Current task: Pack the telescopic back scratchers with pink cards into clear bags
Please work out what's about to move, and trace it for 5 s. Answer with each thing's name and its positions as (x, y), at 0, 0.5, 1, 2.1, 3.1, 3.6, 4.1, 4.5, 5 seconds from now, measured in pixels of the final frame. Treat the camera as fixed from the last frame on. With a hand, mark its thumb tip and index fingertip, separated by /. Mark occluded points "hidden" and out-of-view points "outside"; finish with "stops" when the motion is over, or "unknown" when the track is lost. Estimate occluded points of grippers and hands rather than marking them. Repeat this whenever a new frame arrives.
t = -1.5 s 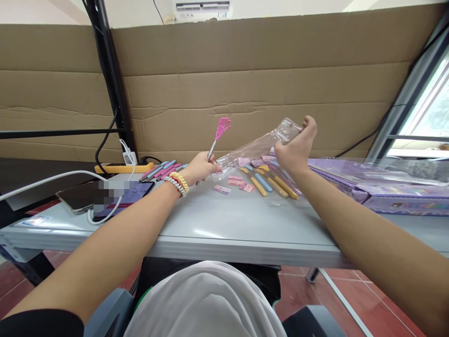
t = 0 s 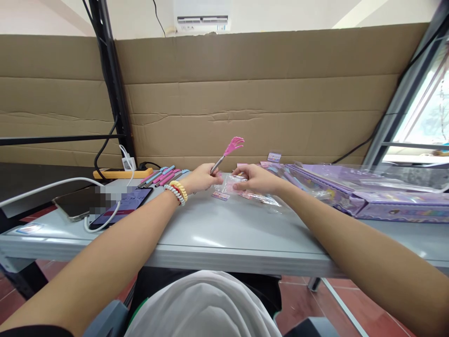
pink telescopic back scratcher: (222, 159) (198, 145) (216, 160) (229, 170) (227, 175) (228, 170) (230, 174) (233, 175) (232, 170)
long clear plastic bag: (249, 192) (244, 159) (249, 166) (266, 156) (266, 155) (257, 156) stops
left hand: (225, 182)/(214, 176) (217, 160)/(202, 158) (231, 178)/(217, 171) (231, 171)/(217, 183) (232, 174)/(218, 187) (232, 171)/(220, 186) (234, 174)/(221, 187) (235, 176)/(221, 188) (234, 171)/(222, 185)
right hand: (233, 189)/(233, 179) (237, 169)/(236, 171) (233, 161)/(228, 153) (282, 131)/(266, 138) (285, 134)/(260, 136) (264, 139)/(244, 146) (269, 136)/(244, 148) (270, 136)/(247, 144) (263, 139)/(241, 148)

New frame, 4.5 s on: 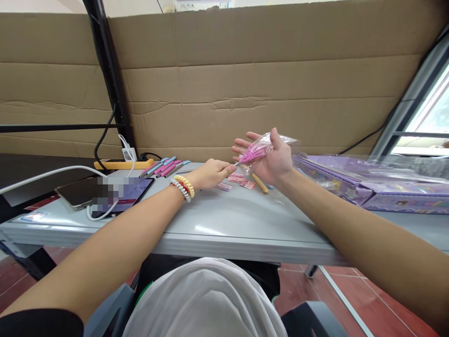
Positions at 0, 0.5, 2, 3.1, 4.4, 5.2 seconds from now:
pink telescopic back scratcher: (235, 165) (234, 160) (238, 156) (249, 146) (248, 146) (245, 148)
long clear plastic bag: (264, 146) (263, 145) (274, 144) (288, 134) stops
left hand: (238, 166)/(223, 178) (237, 160)/(224, 175) (239, 159)/(228, 174) (234, 156)/(217, 169) (232, 156)/(218, 171) (230, 157)/(213, 169)
right hand: (275, 123)/(251, 133) (268, 127)/(244, 136) (249, 140)/(242, 141) (278, 118)/(255, 132) (269, 125)/(261, 140) (277, 131)/(271, 133)

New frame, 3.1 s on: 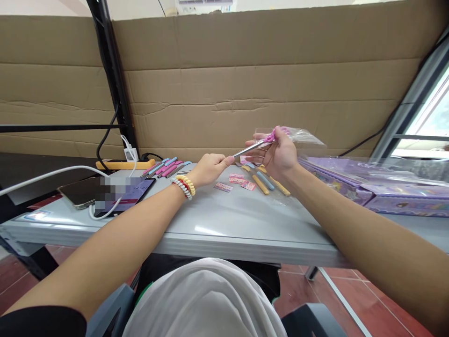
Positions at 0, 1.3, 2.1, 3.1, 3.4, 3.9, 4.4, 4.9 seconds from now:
long clear plastic bag: (289, 136) (288, 137) (290, 138) (285, 137) (282, 138) (279, 139) (279, 140) (285, 138)
left hand: (235, 157)/(219, 169) (233, 157)/(219, 171) (231, 158)/(215, 170) (228, 158)/(218, 171) (227, 157)/(214, 170) (225, 156)/(211, 169) (225, 157)/(214, 170) (228, 161)/(221, 171)
right hand: (279, 121)/(256, 134) (270, 127)/(262, 142) (278, 133)/(272, 134) (288, 120)/(268, 135) (276, 130)/(268, 138) (289, 119)/(264, 137) (270, 136)/(267, 140) (274, 129)/(272, 137)

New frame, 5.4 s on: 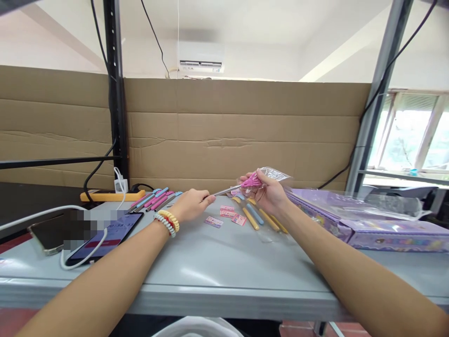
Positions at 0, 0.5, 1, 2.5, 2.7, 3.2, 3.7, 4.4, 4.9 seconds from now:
pink telescopic back scratcher: (230, 189) (227, 192) (228, 191) (245, 187) (245, 186) (248, 185) (255, 183) (247, 187) (246, 192)
long clear plastic bag: (264, 178) (258, 182) (265, 177) (284, 167) (276, 172) (266, 177) (268, 174) (251, 182) (249, 188)
left hand: (214, 196)/(207, 206) (213, 199)/(203, 209) (214, 198)/(202, 207) (229, 195)/(224, 209) (225, 193)/(218, 205) (224, 198)/(221, 195) (226, 210)/(223, 210) (230, 219)/(230, 214) (229, 217)/(237, 209)
right hand: (256, 171)/(249, 175) (250, 174)/(241, 180) (269, 168)/(255, 168) (227, 191)/(217, 192) (253, 169)/(240, 177) (239, 179)/(230, 189) (248, 174)/(244, 182) (236, 186)/(231, 195) (232, 189)/(234, 201)

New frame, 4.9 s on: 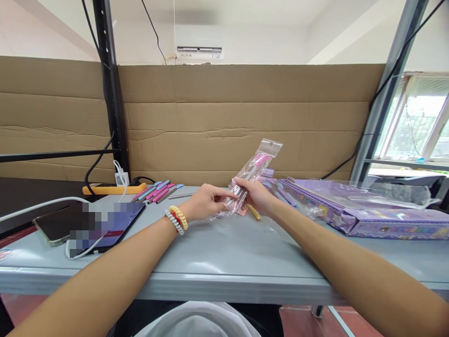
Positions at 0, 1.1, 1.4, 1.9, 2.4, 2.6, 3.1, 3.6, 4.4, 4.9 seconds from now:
pink telescopic back scratcher: (248, 183) (226, 193) (223, 194) (228, 183) (227, 194) (230, 196) (217, 172) (220, 169) (218, 183) (220, 182)
long clear plastic bag: (250, 178) (226, 192) (223, 193) (227, 180) (227, 192) (230, 195) (213, 168) (219, 162) (223, 176) (226, 176)
left hand: (230, 208)/(238, 199) (227, 190)/(229, 190) (229, 190)/(228, 189) (226, 178)/(227, 193) (231, 188)/(226, 197) (233, 194)/(229, 202) (225, 179)/(217, 176) (228, 195)/(224, 190) (208, 202)/(208, 199) (209, 203)/(209, 198)
right hand: (233, 180)/(235, 192) (229, 210)/(220, 184) (224, 196)/(223, 202) (231, 177)/(236, 186) (230, 187)/(235, 191) (229, 193)/(230, 198) (227, 188)/(236, 194) (223, 203)/(233, 208) (227, 207)/(229, 207) (220, 216)/(220, 210)

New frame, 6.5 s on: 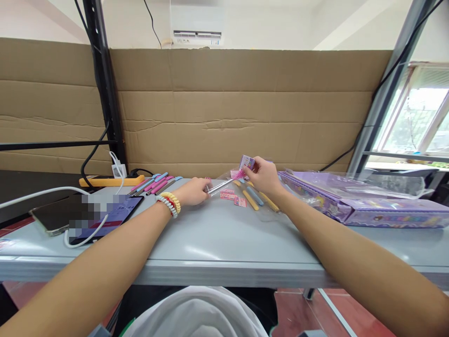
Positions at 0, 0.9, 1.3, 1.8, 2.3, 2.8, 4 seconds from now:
small pink card: (247, 163) (254, 166) (257, 166) (258, 166) (254, 169) (256, 170) (256, 165)
right hand: (245, 168)/(250, 170) (254, 173)/(259, 173) (259, 173)/(262, 172) (258, 173)/(262, 172) (257, 175)/(260, 173) (261, 175)/(260, 172) (257, 169)/(258, 170)

